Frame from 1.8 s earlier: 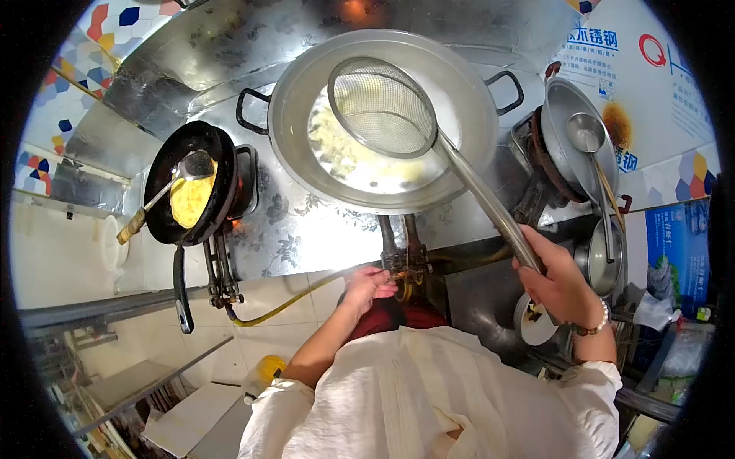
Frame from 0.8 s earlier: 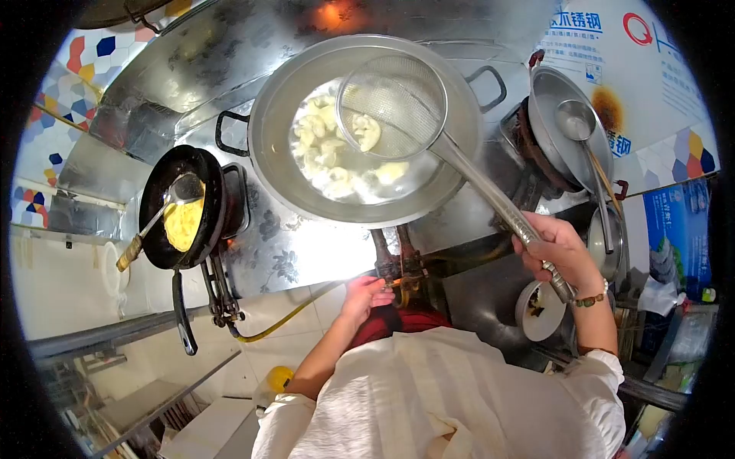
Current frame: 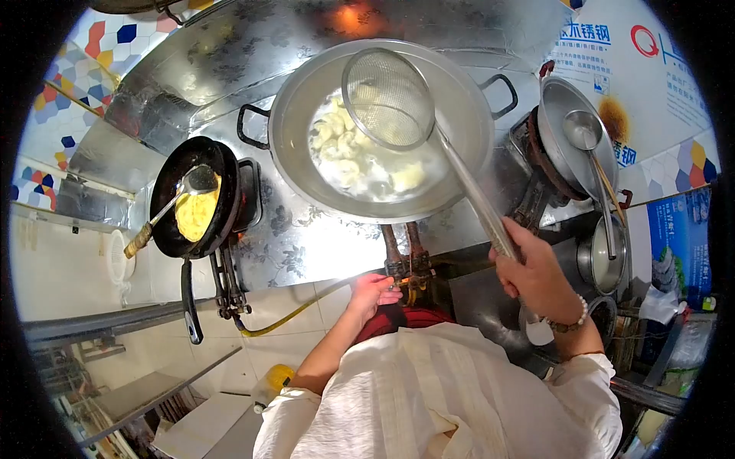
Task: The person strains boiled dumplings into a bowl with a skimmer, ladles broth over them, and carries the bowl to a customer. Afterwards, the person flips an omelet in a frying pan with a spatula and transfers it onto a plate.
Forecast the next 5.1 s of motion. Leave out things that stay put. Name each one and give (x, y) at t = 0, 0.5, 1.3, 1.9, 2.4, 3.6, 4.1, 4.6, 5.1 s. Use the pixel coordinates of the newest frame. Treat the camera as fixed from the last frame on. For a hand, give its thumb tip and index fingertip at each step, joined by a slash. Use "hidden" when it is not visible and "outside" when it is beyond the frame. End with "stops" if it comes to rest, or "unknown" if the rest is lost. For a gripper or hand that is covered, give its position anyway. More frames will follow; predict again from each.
wire mesh skimmer: (440, 132) (411, 166) (448, 133) (412, 178) (445, 164) (411, 147) stops
right hand: (501, 257)/(493, 228) (478, 263)/(463, 248) (504, 267)/(507, 228) (489, 273)/(474, 257) (509, 295)/(500, 262) (436, 265)/(436, 266) (430, 265)/(426, 276) (427, 266)/(426, 276) (424, 267)/(423, 274)

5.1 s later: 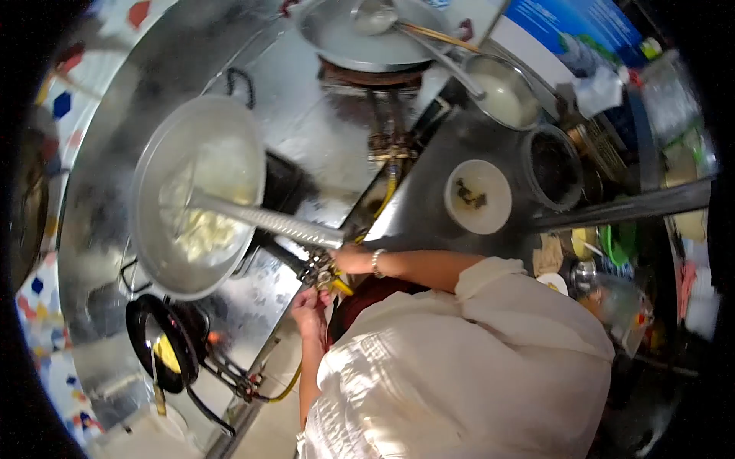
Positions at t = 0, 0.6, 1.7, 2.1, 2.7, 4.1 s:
wire mesh skimmer: (224, 208) (224, 208) (224, 208) (224, 208) (193, 127) (214, 199)
long steel ladle: (425, 46) (425, 46) (229, 120) (178, 256) (151, 300) (150, 337)
left hand: (312, 290)/(314, 290) (281, 308)/(286, 307) (204, 327)/(223, 311) (210, 343)/(210, 334) (196, 376)/(192, 370) (205, 394)/(201, 387)
right hand: (330, 257)/(338, 261) (481, 74)/(448, 86) (268, 281)/(238, 282) (235, 330)/(240, 324) (264, 191)/(232, 158) (260, 225)/(259, 226)

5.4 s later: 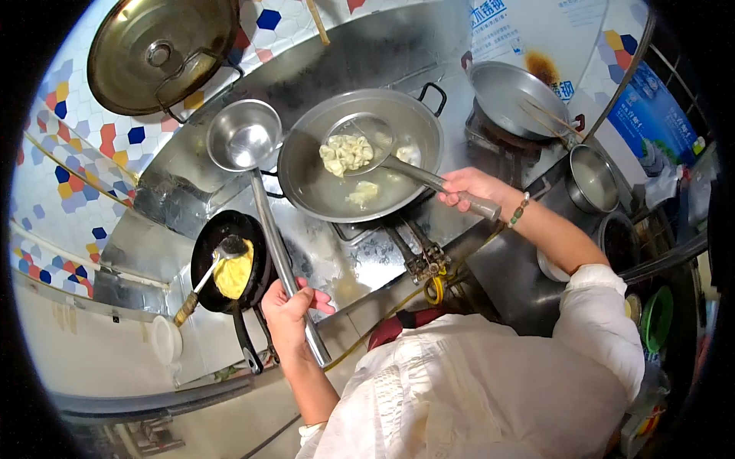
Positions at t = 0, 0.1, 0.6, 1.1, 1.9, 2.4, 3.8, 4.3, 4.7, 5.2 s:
wire mesh skimmer: (397, 165) (397, 157) (404, 140) (559, 206) (619, 317) (603, 297) (642, 302) (647, 305) (647, 306) (645, 310)
long steel ladle: (266, 220) (269, 215) (300, 204) (429, 235) (527, 293) (318, 200) (550, 304) (565, 300) (567, 298) (548, 285)
large batch of dumplings: (346, 154) (346, 142) (343, 120) (491, 138) (603, 269) (584, 246) (611, 225) (614, 220) (612, 219) (607, 221)
left hand: (309, 289)/(307, 283) (307, 283)/(307, 277) (320, 256)/(319, 257) (406, 286)/(417, 273) (504, 342)/(505, 341) (312, 245)/(310, 245) (513, 344)/(520, 336) (545, 335)/(542, 331) (548, 334)/(546, 329) (522, 320)/(526, 307)
right hand: (445, 187)/(435, 189) (446, 183)/(434, 182) (468, 179)/(452, 169) (598, 268)/(574, 243) (616, 356)/(608, 348) (606, 351)/(602, 338) (631, 340)/(624, 326) (633, 342)/(627, 329) (631, 344)/(626, 330) (628, 349)/(623, 333)

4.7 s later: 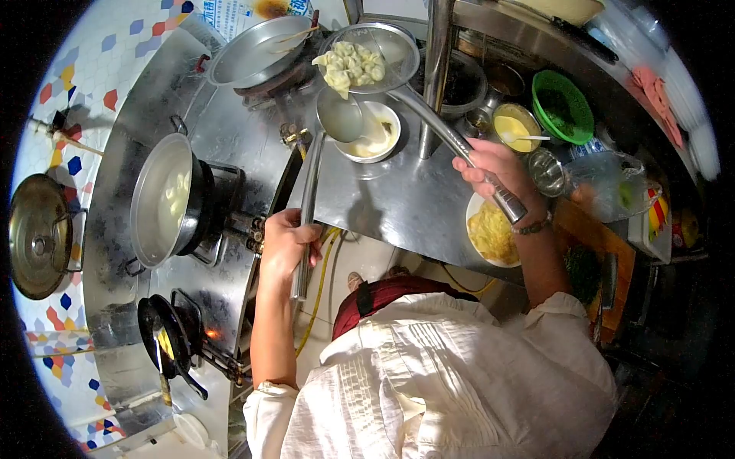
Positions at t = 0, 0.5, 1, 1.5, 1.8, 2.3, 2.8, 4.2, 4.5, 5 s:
wire mesh skimmer: (411, 99) (412, 108) (393, 137) (371, 141) (349, 137) (92, 238) (107, 243) (104, 266) (98, 253) (61, 265)
long steel ladle: (311, 181) (311, 181) (262, 181) (224, 189) (198, 211) (117, 272) (108, 286) (120, 287) (132, 271) (138, 243)
large batch of dumplings: (351, 65) (357, 71) (371, 109) (366, 137) stops
small batch of dumplings: (177, 197) (177, 197) (177, 197) (177, 197) (177, 197) (177, 197) (166, 212) (155, 212) (155, 202) (125, 172)
left hand: (317, 229)/(318, 225) (310, 230)/(306, 216) (278, 232)/(278, 222) (245, 246)/(246, 234) (213, 257)/(224, 237) (143, 298)/(144, 285) (136, 318)/(133, 304) (144, 299)/(141, 290) (155, 289)/(155, 283) (147, 280)/(156, 262)
right hand: (474, 155)/(454, 147) (474, 164)/(454, 152) (456, 191)/(449, 186) (450, 213)/(447, 180) (436, 206)/(436, 175) (197, 189)/(190, 171) (174, 191)/(178, 194) (175, 197)/(181, 196) (176, 189)/(182, 188) (177, 163)/(179, 165)

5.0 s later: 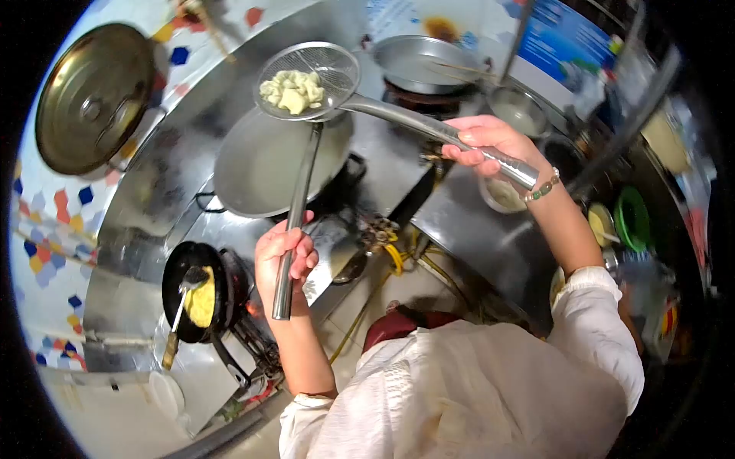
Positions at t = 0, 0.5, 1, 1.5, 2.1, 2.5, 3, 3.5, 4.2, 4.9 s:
wire mesh skimmer: (365, 104) (551, 187) (537, 201) (535, 222) (475, 81) (447, 81) (454, 73) stops
long steel ladle: (304, 178) (425, 192) (420, 186) (469, 198) (390, 155) (275, 181) (281, 191) (297, 180) stops
spatula with wrapped handle: (180, 312) (180, 312) (180, 312) (180, 312) (180, 312) (180, 312) (180, 312) (180, 312) (178, 315) (142, 303)
small batch of dumplings: (292, 91) (527, 153) hidden hidden hidden hidden hidden hidden hidden hidden
left hand: (291, 229)/(308, 213) (435, 243)/(440, 237) (442, 248)/(444, 245) (474, 242)/(475, 244) (382, 223)/(398, 204) (290, 238)/(295, 224) (296, 217)/(289, 210) (327, 291)/(341, 288) (170, 357)/(154, 344) (124, 322)/(123, 318)
right hand: (466, 134)/(440, 132) (591, 253)/(581, 235) (557, 283)/(567, 256) (543, 299)/(555, 278) (500, 95)/(492, 98) (465, 76)/(450, 83) (502, 122)/(483, 118) (394, 292)/(394, 300) (220, 341)/(221, 358) (220, 364)/(221, 360)

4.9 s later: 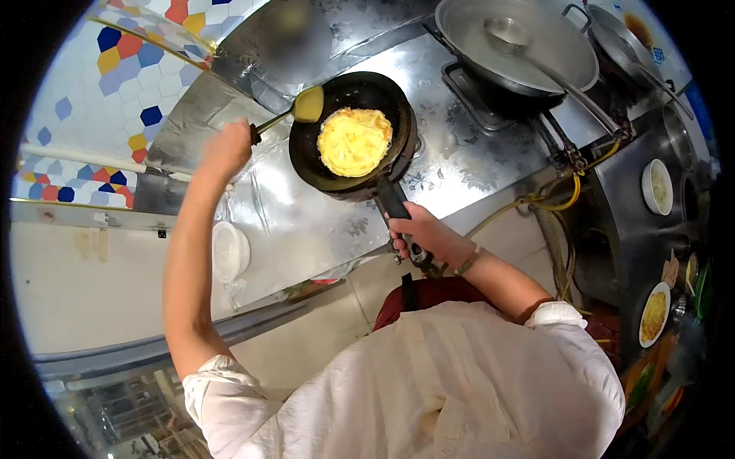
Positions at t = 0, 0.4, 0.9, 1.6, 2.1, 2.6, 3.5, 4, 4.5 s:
long steel ladle: (554, 76) (554, 76) (554, 76) (554, 76) (554, 76) (554, 76) (554, 76) (554, 76) (561, 63)
spatula with wrapped handle: (276, 120) (276, 164) (331, 171) (312, 165) (336, 174) (332, 168) (351, 167) stops
yellow omelet: (355, 142) (355, 142) (356, 122) (353, 128) stops
left hand: (239, 135)/(239, 129) (229, 169)/(229, 164) (311, 198)/(314, 202) (296, 225)/(293, 221) (321, 202)/(323, 207) (318, 203)/(321, 209) (310, 146)/(312, 134) (592, 82)/(591, 100) (582, 152)/(583, 149)
right hand: (391, 226)/(389, 221) (392, 225)/(396, 224) (391, 225)/(394, 225) (418, 215)/(402, 224) (438, 207)/(423, 214) (426, 211)/(413, 221) (554, 220)/(544, 227) (652, 218)/(646, 218) (656, 216)/(651, 220)

